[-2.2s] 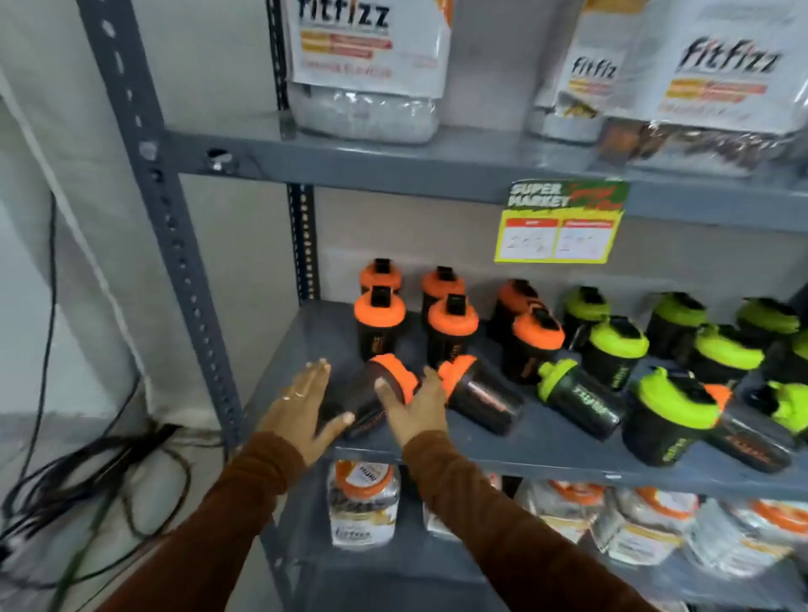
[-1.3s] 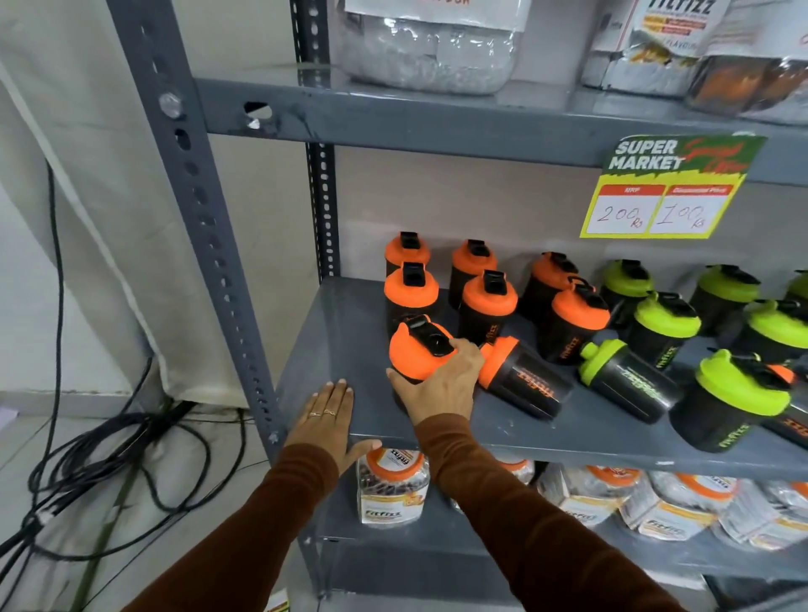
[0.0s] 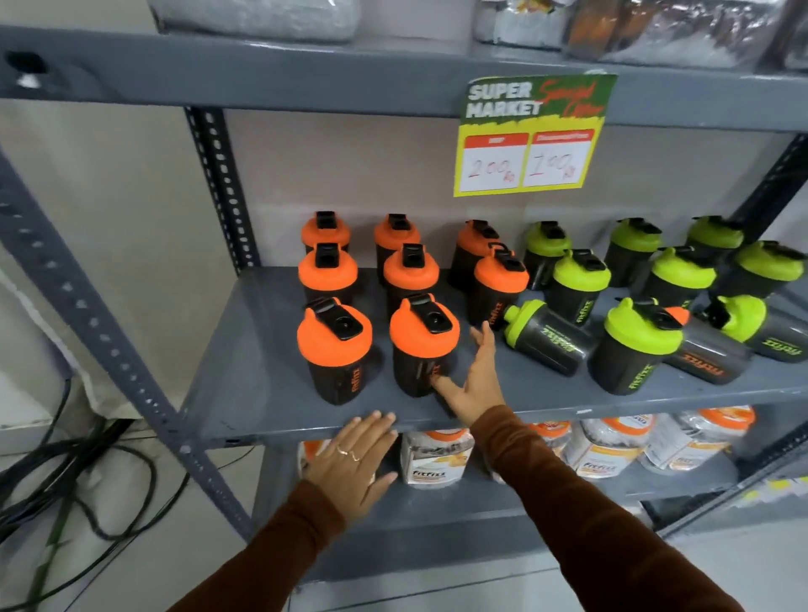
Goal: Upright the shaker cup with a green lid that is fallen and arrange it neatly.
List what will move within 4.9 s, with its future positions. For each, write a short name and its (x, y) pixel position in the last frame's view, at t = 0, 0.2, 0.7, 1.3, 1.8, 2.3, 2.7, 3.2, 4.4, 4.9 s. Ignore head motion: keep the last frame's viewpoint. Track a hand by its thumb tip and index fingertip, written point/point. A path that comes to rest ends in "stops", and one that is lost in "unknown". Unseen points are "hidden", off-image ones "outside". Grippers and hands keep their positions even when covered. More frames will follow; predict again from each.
black shaker cup with green lid: (549, 337) (543, 329) (547, 318) (769, 279) (698, 337) stops
black shaker cup with orange lid: (703, 348) (703, 348) (703, 348) (703, 348) (703, 348) (699, 321) (688, 302) (738, 288) (623, 297) (535, 339)
left hand: (395, 462)/(389, 433) (475, 447)/(471, 411) (536, 396)/(484, 404) (571, 416)/(496, 371) (567, 406)/(495, 373) (556, 407)/(488, 373) (560, 410)/(492, 367) (551, 408)/(485, 373) (517, 403)/(470, 420) (509, 405)/(467, 414)
right hand: (427, 375)/(478, 328) (501, 341)/(540, 291) (527, 348)/(561, 280) (764, 280)/outside (685, 356)/(722, 312) (711, 361)/(704, 307) (709, 347)/(706, 298) (754, 336)/(732, 286) (602, 339)/(617, 292) (520, 369)/(549, 332)

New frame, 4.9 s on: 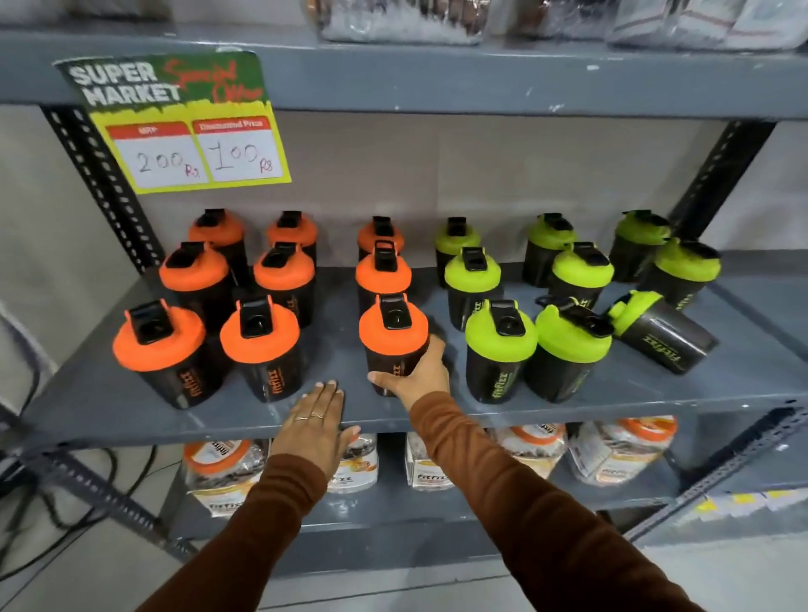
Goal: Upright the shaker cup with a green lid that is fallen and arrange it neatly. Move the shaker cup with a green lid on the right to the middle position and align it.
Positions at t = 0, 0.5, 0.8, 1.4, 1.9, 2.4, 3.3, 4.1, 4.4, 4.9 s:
black shaker cup with green lid: (568, 350) (568, 350) (568, 350) (568, 350) (568, 350) (570, 338) (623, 337) (622, 341) (623, 342) (629, 341)
black shaker cup with green lid: (662, 331) (662, 331) (661, 325) (675, 325) (732, 332) (731, 332) (733, 335) (738, 343) (739, 343) (753, 341)
left hand: (357, 413)/(330, 421) (558, 432)/(546, 415) (660, 405)/(626, 371) (672, 404)/(626, 358) (671, 401)/(627, 359) (615, 355)/(545, 355) (655, 383)/(603, 349) (650, 389)/(599, 351) (648, 389)/(600, 351) (598, 398)/(579, 368)
right hand: (370, 375)/(419, 335) (628, 393)/(625, 382) (684, 327)/(691, 303) (672, 353)/(702, 308) (721, 370)/(740, 332) (705, 363)/(754, 329) (709, 379)/(736, 349) (716, 389)/(740, 351) (714, 389)/(740, 355) (686, 403)/(708, 395)

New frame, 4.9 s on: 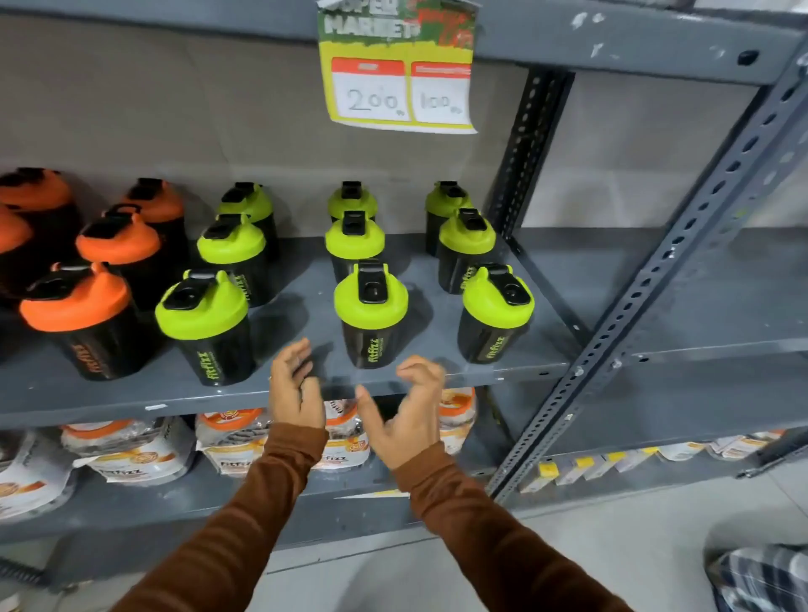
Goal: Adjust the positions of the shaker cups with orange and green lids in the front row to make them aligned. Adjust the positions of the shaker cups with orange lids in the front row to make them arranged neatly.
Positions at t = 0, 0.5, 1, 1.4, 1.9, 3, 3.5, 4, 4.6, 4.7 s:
left hand: (312, 377)/(309, 345) (147, 354)/(39, 340) (128, 374)/(58, 317) (108, 392)/(65, 332) (103, 393)/(60, 333) outside outside outside outside outside
right hand: (362, 380)/(396, 369) (175, 379)/(250, 313) (176, 376)/(255, 318) (179, 381)/(243, 323) (184, 381)/(248, 323) outside/(3, 311) outside outside outside outside

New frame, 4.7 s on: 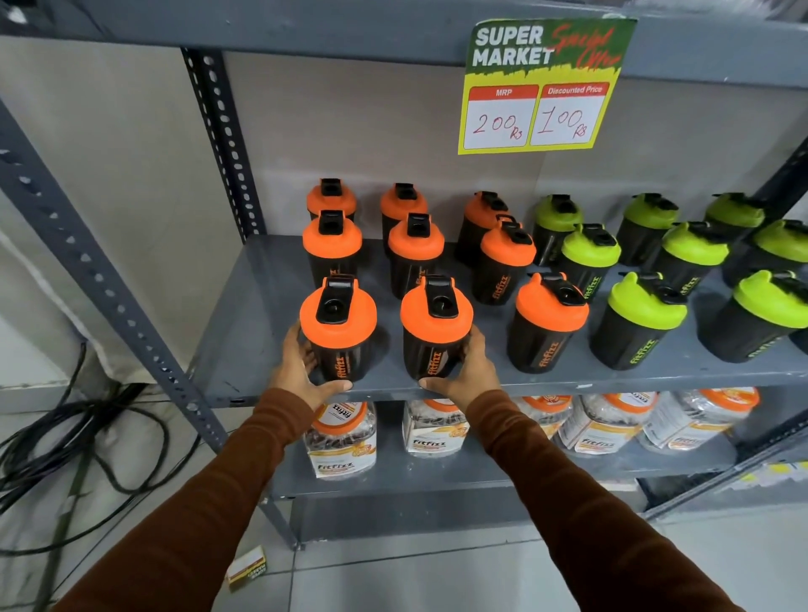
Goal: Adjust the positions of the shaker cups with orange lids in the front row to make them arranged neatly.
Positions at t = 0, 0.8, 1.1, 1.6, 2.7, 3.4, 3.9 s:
left hand: (353, 387)/(313, 326) (356, 405)/(300, 338) (380, 388)/(346, 343) (355, 369)/(298, 328) (360, 390)/(304, 329) (364, 388)/(308, 333) (356, 385)/(302, 335)
right hand: (421, 382)/(458, 326) (420, 386)/(462, 323) (434, 438)/(470, 370) (441, 507)/(433, 443) (418, 378)/(450, 340) (417, 377)/(447, 343) (407, 376)/(441, 343)

